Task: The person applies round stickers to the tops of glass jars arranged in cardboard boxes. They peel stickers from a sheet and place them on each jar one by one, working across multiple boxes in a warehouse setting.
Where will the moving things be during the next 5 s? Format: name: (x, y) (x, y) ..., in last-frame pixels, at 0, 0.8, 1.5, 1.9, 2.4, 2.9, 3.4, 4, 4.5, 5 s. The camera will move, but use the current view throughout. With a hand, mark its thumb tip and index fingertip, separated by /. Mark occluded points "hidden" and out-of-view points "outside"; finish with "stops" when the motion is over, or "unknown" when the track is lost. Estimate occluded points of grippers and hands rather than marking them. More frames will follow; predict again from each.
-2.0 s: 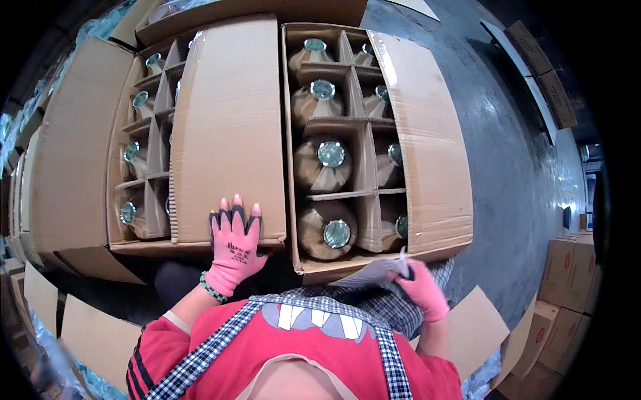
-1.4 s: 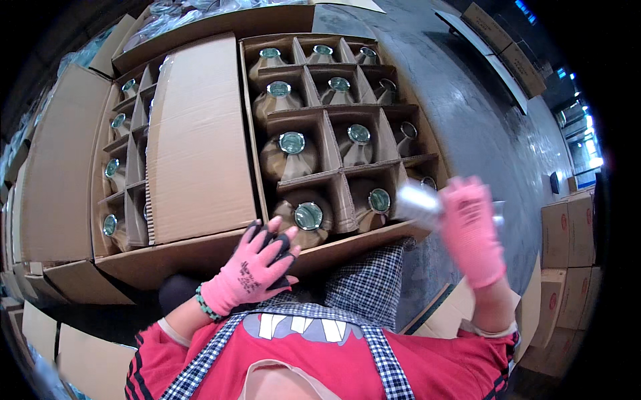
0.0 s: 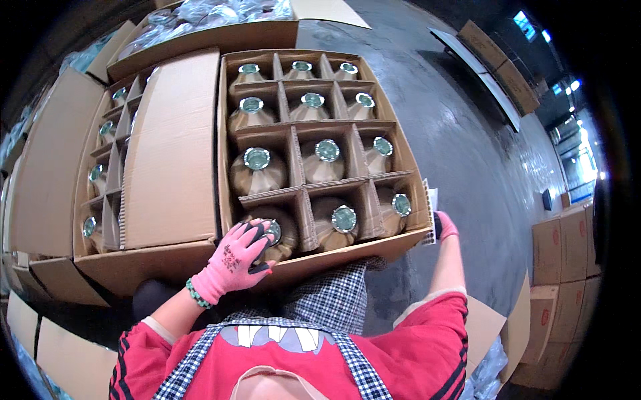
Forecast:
sheet of round gold stickers: (433, 205) (208, 186) (246, 237) (221, 249) (207, 225) (221, 213) (223, 209) (229, 222) (228, 239) (235, 236)
cardboard box of jars with flap: (320, 155) (317, 169) stops
left hand: (268, 266)/(271, 237) (173, 202)/(175, 188) (183, 255)/(150, 205) (188, 226)/(183, 207) (159, 217)/(150, 205) (185, 226)/(175, 196) (189, 229)/(176, 197) (196, 232)/(189, 215) (196, 239)/(194, 229) (201, 237)/(202, 227)
right hand: (430, 209)/(425, 214) (250, 224)/(280, 168) (289, 222)/(285, 201) (257, 234)/(260, 189) (272, 227)/(279, 196) (270, 231)/(303, 168) (287, 232)/(299, 184) (284, 226)/(285, 210) (279, 239)/(279, 220) (280, 236)/(284, 211)

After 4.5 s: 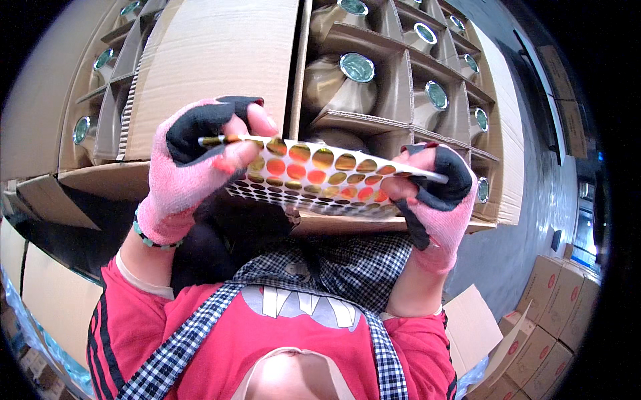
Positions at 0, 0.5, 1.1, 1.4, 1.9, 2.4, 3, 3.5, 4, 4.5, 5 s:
sheet of round gold stickers: (316, 175) (322, 171) (322, 172) (324, 172) (325, 179) (314, 160) (316, 159) (331, 189) (330, 179) (328, 167) (326, 173)
left hand: (255, 163)/(251, 144) (261, 161)/(261, 142) (258, 155)/(261, 131) (263, 153)/(268, 133) (268, 160)/(268, 140) (232, 128)/(239, 109) (247, 128)/(251, 112) (286, 167)/(291, 150) (276, 147)/(279, 132) (267, 129)/(272, 119) (280, 141)/(284, 124)
right hand: (393, 195)/(403, 168) (393, 190)/(404, 154) (405, 157)/(406, 140) (411, 153)/(424, 133) (403, 164)/(412, 154) (484, 188)/(487, 188) (485, 181)/(499, 175) (401, 173)/(408, 159) (444, 158)/(454, 149) (468, 117)/(468, 104) (396, 160)/(406, 127)

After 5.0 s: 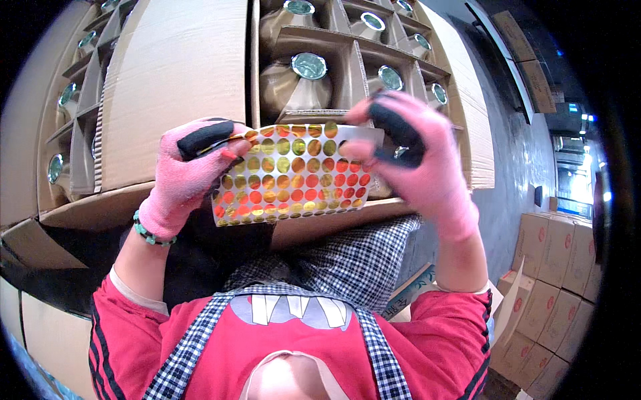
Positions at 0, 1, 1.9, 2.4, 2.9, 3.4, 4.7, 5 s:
sheet of round gold stickers: (292, 172) (295, 160) (293, 177) (297, 188) (288, 184) (301, 183) (283, 176) (278, 175)
round gold sticker: (330, 129) (392, 182) hidden hidden hidden hidden hidden hidden
left hand: (243, 149)/(245, 132) (210, 138)/(218, 116) (250, 162)/(256, 140) (257, 181)/(264, 156) (234, 160)/(239, 139) (248, 151)/(251, 141) (239, 147)/(247, 130) (238, 140)/(246, 126)
right hand: (357, 147)/(361, 114) (397, 182)/(399, 175) (343, 150)/(352, 125) (367, 167)/(381, 158) (361, 163)/(361, 141) (414, 72)/(419, 70) (335, 143)/(338, 123) (336, 137)/(336, 126)

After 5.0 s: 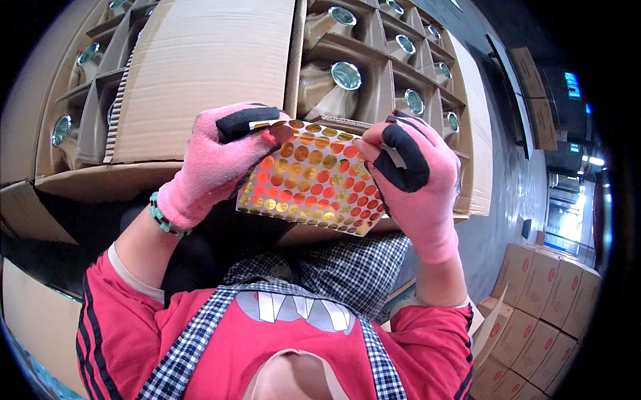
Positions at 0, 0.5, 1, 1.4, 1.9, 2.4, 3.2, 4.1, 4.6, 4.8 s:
sheet of round gold stickers: (312, 176) (325, 201) (319, 184) (312, 182) (309, 177) (308, 142) (260, 78) (217, 123) (242, 168) (299, 169)
round gold sticker: (359, 141) (331, 105) (314, 86) stops
left hand: (277, 135)/(286, 122) (290, 166)/(303, 154) (284, 149)/(290, 130) (284, 157)/(292, 137) (282, 157)/(291, 133) (240, 109)/(242, 85) (159, 77)/(170, 64) (180, 107)/(187, 82) (204, 151)/(207, 133) (243, 169)/(250, 148)
right hand: (373, 150)/(377, 140) (329, 85)/(328, 75) (376, 146)/(386, 119) (375, 167)/(376, 147) (370, 163)/(379, 151) (404, 157)/(409, 153) (328, 165)/(329, 145) (278, 75)/(305, 59) (288, 124)/(309, 112) (344, 153)/(362, 125)

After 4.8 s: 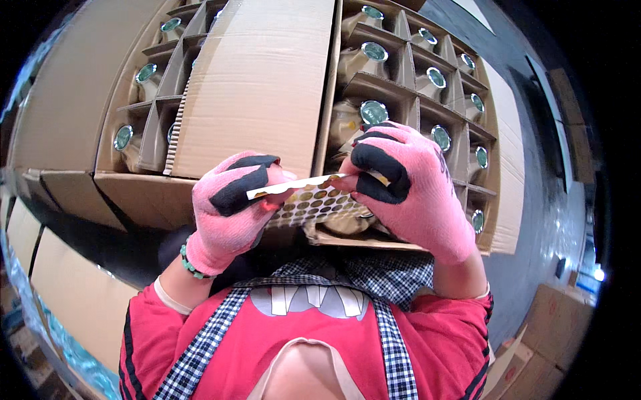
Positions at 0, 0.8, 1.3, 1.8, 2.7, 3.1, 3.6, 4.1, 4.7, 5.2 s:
sheet of round gold stickers: (319, 200) (435, 163) (418, 163) (425, 157) stops
left hand: (284, 196)/(288, 184) (433, 131)/(425, 124) (416, 130)/(415, 123) (413, 120)/(413, 114) (420, 119)/(420, 116) (418, 114)/(416, 109) (417, 116)/(415, 112) (422, 117)/(420, 115) (421, 116)/(418, 112) (414, 116)/(413, 108)
right hand: (350, 191)/(362, 173) (459, 156)/(465, 153) (444, 147)/(448, 141) (480, 113)/(479, 110) (479, 96)/(481, 95) (476, 83)/(477, 77) (468, 95)/(468, 91) (467, 96)/(469, 93) (467, 92)/(473, 81) (450, 124)/(452, 111)

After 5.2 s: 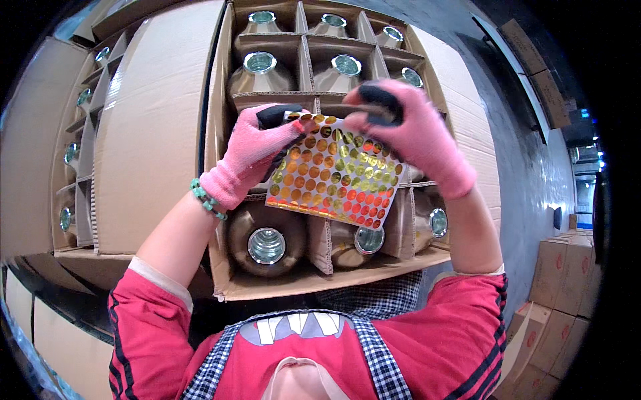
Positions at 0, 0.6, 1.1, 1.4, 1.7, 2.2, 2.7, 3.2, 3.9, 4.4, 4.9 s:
sheet of round gold stickers: (335, 172) (330, 175) (339, 180) (338, 179) (337, 167) (332, 160) (340, 190) (344, 188) (331, 150) (325, 152) (330, 143)
round gold sticker: hidden (338, 122) (330, 104) (325, 94) (319, 82) stops
round gold sticker: hidden hidden hidden hidden hidden (313, 103) (248, 57) (244, 69) (237, 89) stops
round gold sticker: hidden hidden hidden hidden hidden hidden hidden hidden (309, 97) (304, 97) (352, 17)
left hand: (305, 126)/(309, 115) (317, 127)/(318, 121) (324, 131)/(324, 129) (325, 131)/(326, 128) (316, 119)/(321, 118) (308, 110)/(318, 109) (328, 131)/(330, 136) (336, 133)/(333, 138) (301, 103)/(309, 101) (295, 102)/(304, 100) (290, 104)/(295, 109)
right hand: (352, 120)/(358, 101) (348, 131)/(353, 120) (338, 78)/(334, 67) (336, 69)/(333, 53) (336, 104)/(342, 82) (331, 110)/(336, 98) (260, 63)/(254, 48) (252, 63)/(244, 46) (321, 98)/(327, 87) (320, 105)/(316, 88) (358, 27)/(358, 25)

